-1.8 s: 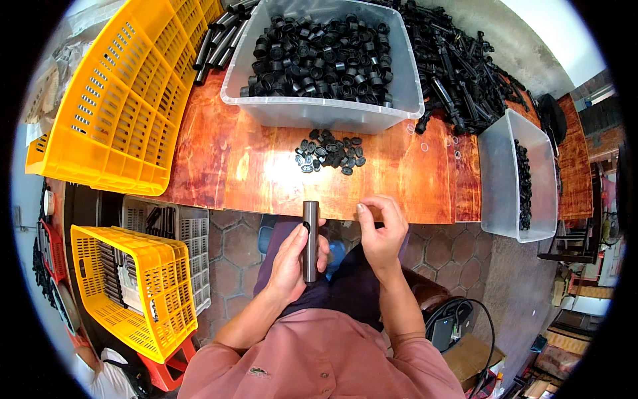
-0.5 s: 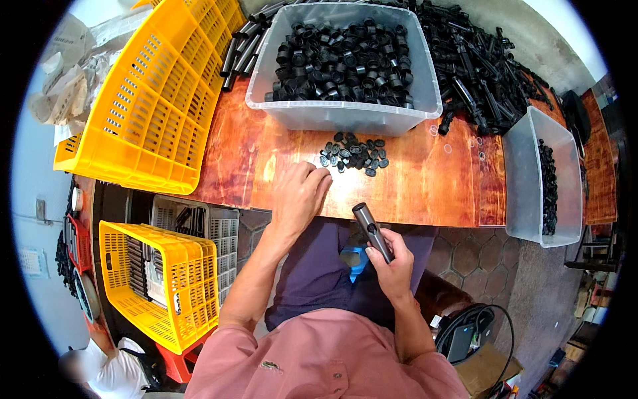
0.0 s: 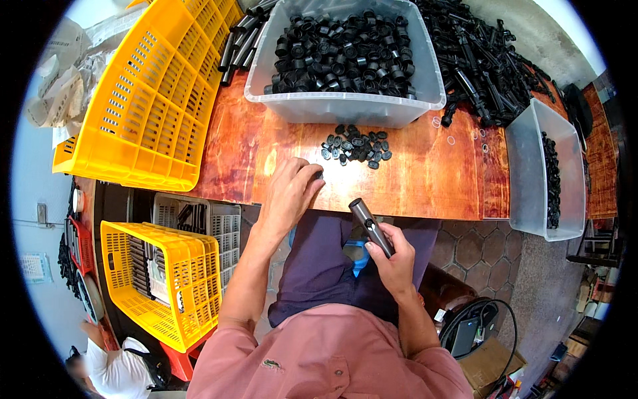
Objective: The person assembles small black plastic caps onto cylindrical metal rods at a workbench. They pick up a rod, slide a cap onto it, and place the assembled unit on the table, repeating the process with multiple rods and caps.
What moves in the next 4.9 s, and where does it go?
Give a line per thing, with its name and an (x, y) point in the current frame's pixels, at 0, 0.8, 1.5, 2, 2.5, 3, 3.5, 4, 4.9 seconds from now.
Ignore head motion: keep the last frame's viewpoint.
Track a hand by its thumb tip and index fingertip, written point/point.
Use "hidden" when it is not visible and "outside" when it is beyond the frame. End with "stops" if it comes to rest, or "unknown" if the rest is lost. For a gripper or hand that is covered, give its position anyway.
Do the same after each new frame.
dark metal tube with side hole: (372, 228) (370, 230) (368, 230) (366, 232) (396, 228) (421, 227) (390, 237) (389, 236) (376, 233)
small black oval plug: (318, 176) (298, 159) (295, 149) hidden hidden hidden hidden hidden hidden
small black oval plug: hidden hidden hidden hidden hidden hidden hidden (329, 152) (342, 219)
left hand: (321, 181)/(318, 169) (294, 159)/(294, 150) (295, 156)/(298, 142) (342, 226)/(339, 209) (318, 223)/(316, 220) (347, 245)/(349, 237) (334, 171)/(329, 159) (333, 160)/(329, 145) (340, 225)/(340, 211)
right hand: (369, 244)/(378, 226) (367, 247)/(376, 228) (366, 246)/(376, 227) (365, 248)/(375, 229) (391, 246)/(399, 227) (412, 243)/(421, 227) (385, 251)/(395, 235) (384, 250)/(395, 233) (374, 250)/(383, 232)

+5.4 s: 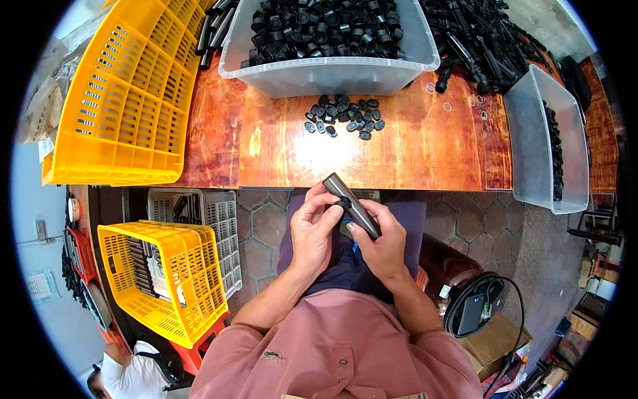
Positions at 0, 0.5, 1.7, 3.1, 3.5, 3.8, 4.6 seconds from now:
dark metal tube with side hole: (352, 206) (342, 207) (349, 218) (348, 206) (358, 202) (356, 202) (382, 203)
small black oval plug: (343, 203) (333, 202) (344, 224) (351, 214) (354, 209) (356, 205) (344, 147)
left hand: (338, 209)/(336, 200) (327, 203)/(317, 186) (345, 225)/(339, 185) (349, 217)/(334, 179) (347, 218)/(356, 207) (347, 214)/(353, 203) (318, 151)/(317, 136)
right hand: (352, 224)/(364, 202) (344, 227)/(357, 202) (352, 240)/(353, 219) (352, 220)/(350, 204) (354, 215)/(359, 197) (357, 215)/(355, 199) (383, 207)/(373, 199)

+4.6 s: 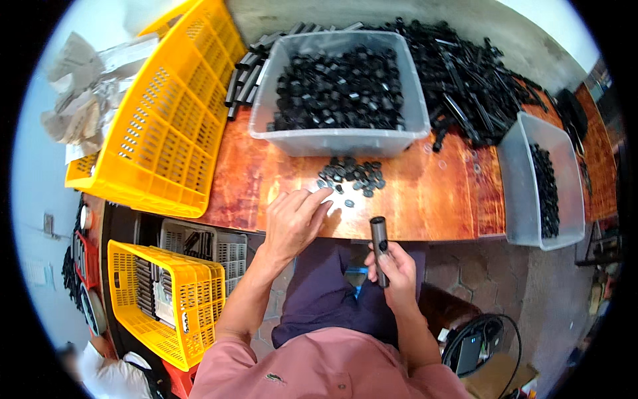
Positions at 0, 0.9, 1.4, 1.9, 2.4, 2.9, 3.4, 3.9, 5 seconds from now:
dark metal tube with side hole: (381, 251) (380, 258) (385, 262) (370, 263) (358, 265) (357, 272) (357, 279) (351, 272) (337, 276)
round black end cap: hidden hidden (326, 94) (339, 239) (336, 248) (336, 255) (339, 263) (332, 257) (322, 251)
left hand: (327, 205)/(326, 192) (313, 119)/(315, 106) (330, 105)/(329, 73) (338, 248)/(338, 227) (335, 255)/(338, 239) (335, 260)/(342, 247) (335, 270)/(343, 257) (315, 251)/(347, 244) (319, 236)/(339, 255)
right hand: (381, 255)/(373, 248) (379, 262)/(374, 255) (385, 267)/(380, 259) (370, 273)/(367, 259) (360, 279)/(361, 263) (359, 284)/(361, 267) (364, 289)/(355, 283) (353, 286)/(356, 268) (339, 282)/(334, 277)

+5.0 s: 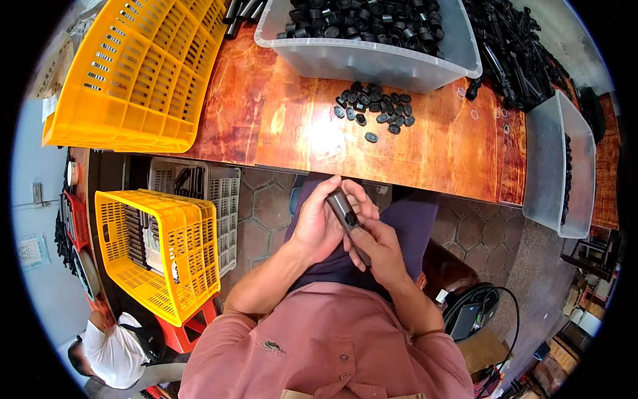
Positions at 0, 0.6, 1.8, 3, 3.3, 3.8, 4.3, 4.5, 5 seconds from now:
dark metal tube with side hole: (350, 225) (351, 223) (388, 213) (384, 227) (379, 227) (375, 223) (393, 216) stops
small black oval plug: (371, 138) (371, 138) (369, 137) hidden hidden (362, 220) (371, 229) stops
round black end cap: (334, 194) (334, 196) (373, 181) hidden hidden hidden hidden hidden hidden
left hand: (334, 176)/(356, 201) (339, 181)/(356, 210) (364, 147)/(367, 130) (359, 217)/(375, 206) (359, 227)/(370, 214) (357, 228)/(367, 209) (370, 238)/(377, 214) (374, 237)/(378, 211) (373, 234)/(376, 213)
right hand: (351, 232)/(345, 225) (352, 240)/(362, 215) (390, 232)/(387, 213) (388, 228)/(373, 219) (386, 232)/(373, 224) (388, 231)/(380, 221) (386, 227)/(400, 194) (378, 231)/(400, 188) (389, 223)/(396, 193)

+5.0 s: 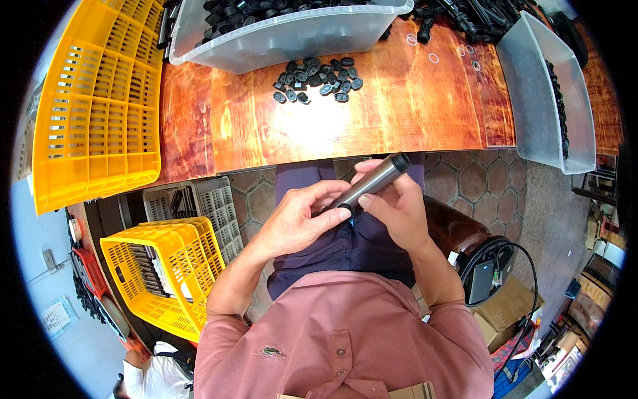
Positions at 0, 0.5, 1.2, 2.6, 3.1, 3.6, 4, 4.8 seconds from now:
dark metal tube with side hole: (366, 186) (364, 186) (374, 201) (379, 209) (383, 205) (383, 206) (380, 206) (384, 211)
small black oval plug: (346, 207) hidden hidden hidden (368, 221) (366, 221) hidden hidden
left hand: (347, 214)/(349, 190) (350, 215)/(355, 198) (364, 221)/(366, 205) (372, 228)/(374, 214) (365, 227)/(365, 206) (366, 226)/(368, 207) (366, 225)/(365, 210) (368, 225)/(370, 216)
right hand: (359, 199)/(361, 165) (359, 192)/(360, 171) (399, 149)/(390, 141) (420, 150)/(407, 143) (438, 146)/(424, 141) (434, 151)/(421, 147) (421, 155)/(412, 150) (424, 156)/(416, 153)

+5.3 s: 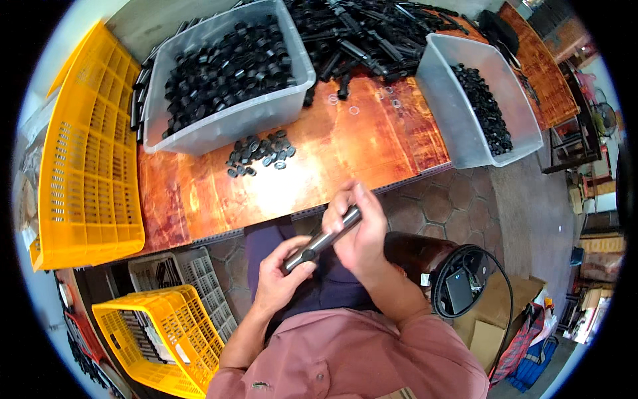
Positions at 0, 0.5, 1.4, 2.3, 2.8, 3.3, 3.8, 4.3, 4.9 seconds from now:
dark metal tube with side hole: (321, 241) (287, 251) (293, 330) (141, 199) (138, 198) (125, 200) stops
small black oval plug: (309, 255) (292, 240) hidden hidden hidden hidden hidden hidden hidden
dark metal tube with side hole: hidden hidden hidden hidden hidden hidden hidden (148, 122) (220, 224)
left hand: (313, 262)/(310, 241) (297, 255)/(287, 234) (320, 306)/(314, 280) (163, 197)/(148, 194) (158, 198)/(144, 195) (165, 191)/(148, 187) (157, 112)/(151, 109) (151, 137)/(141, 132) (210, 257)/(195, 262)
right hand: (362, 186)/(345, 184) (345, 207)/(332, 199) (321, 273)/(313, 245) (343, 173)/(342, 161) (342, 168)/(340, 161) (345, 153)/(345, 157) (345, 158)/(349, 160) (341, 161)/(345, 161) (310, 188)/(305, 173)

